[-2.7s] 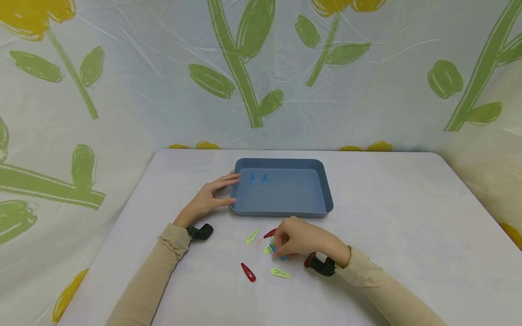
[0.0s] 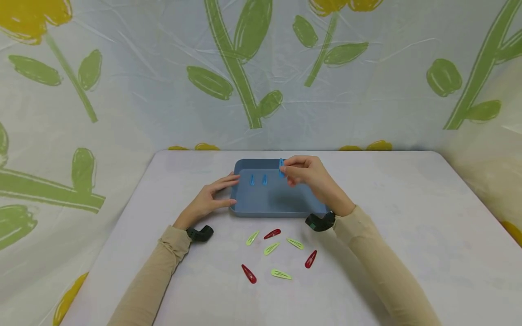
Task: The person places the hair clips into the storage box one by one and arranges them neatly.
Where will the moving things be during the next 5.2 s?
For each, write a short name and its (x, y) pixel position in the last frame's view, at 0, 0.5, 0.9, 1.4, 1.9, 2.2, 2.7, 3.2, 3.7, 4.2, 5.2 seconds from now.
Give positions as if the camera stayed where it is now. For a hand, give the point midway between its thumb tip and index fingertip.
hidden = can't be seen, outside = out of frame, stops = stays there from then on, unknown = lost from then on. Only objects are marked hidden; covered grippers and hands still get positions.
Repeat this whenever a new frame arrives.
blue hair clip: (282, 168) (280, 161) (278, 161) (276, 166) (278, 173) (277, 178) stops
right hand: (283, 169) (281, 161) (279, 160) (277, 165) (279, 172) (278, 177) stops

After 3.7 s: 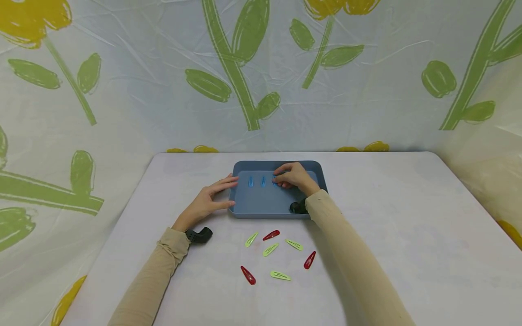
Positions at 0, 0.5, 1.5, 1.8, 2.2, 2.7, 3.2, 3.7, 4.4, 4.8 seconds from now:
right hand: (275, 178) (275, 179) (275, 179) (274, 178) (275, 178) (279, 180) (278, 182) (280, 182) (287, 181) (289, 191)

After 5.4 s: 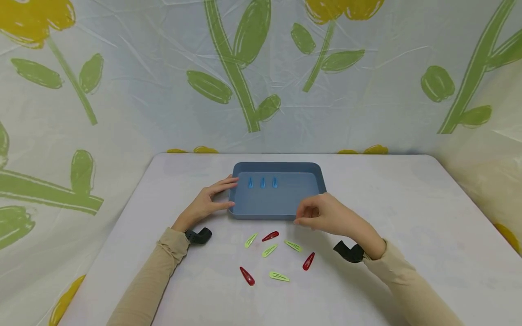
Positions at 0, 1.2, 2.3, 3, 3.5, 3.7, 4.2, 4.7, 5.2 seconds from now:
red hair clip: (308, 262) (310, 264) (317, 262) (315, 260) (315, 259) (315, 258) (311, 241) (303, 210) (300, 169)
right hand: (299, 225) (315, 262) (315, 261) (313, 260) (314, 260) (313, 259) (311, 242) (305, 207) (301, 167)

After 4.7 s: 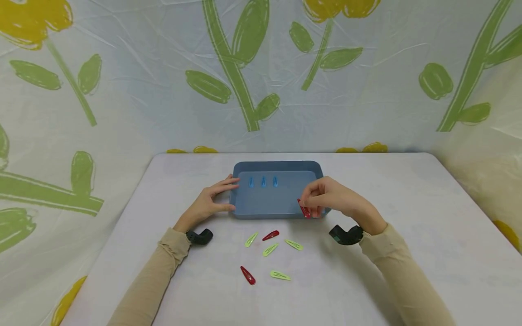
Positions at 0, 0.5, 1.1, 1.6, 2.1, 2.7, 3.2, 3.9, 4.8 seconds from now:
red hair clip: (303, 208) (300, 168) (298, 164) (294, 166) (291, 173) (288, 177) (285, 179) stops
right hand: (305, 206) (300, 166) (297, 161) (294, 166) (292, 171) (288, 174) (287, 178) stops

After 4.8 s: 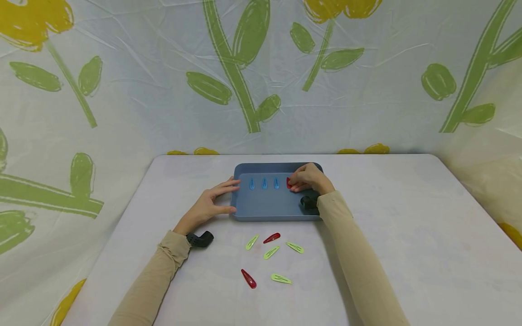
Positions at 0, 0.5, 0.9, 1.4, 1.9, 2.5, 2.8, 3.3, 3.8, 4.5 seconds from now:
right hand: (291, 182) (291, 176) (288, 172) (275, 190) (267, 222) (270, 239) (273, 238) (271, 240) (270, 241) (267, 245)

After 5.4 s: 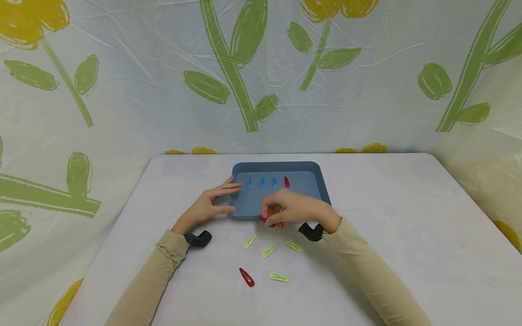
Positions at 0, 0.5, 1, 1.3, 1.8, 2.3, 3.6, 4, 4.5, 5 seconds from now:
red hair clip: (268, 222) (273, 200) (285, 173) (290, 162) (299, 161) (297, 169) (298, 180) stops
right hand: (268, 225) (273, 204) (286, 174) (292, 162) (300, 160) (299, 167) (299, 179) stops

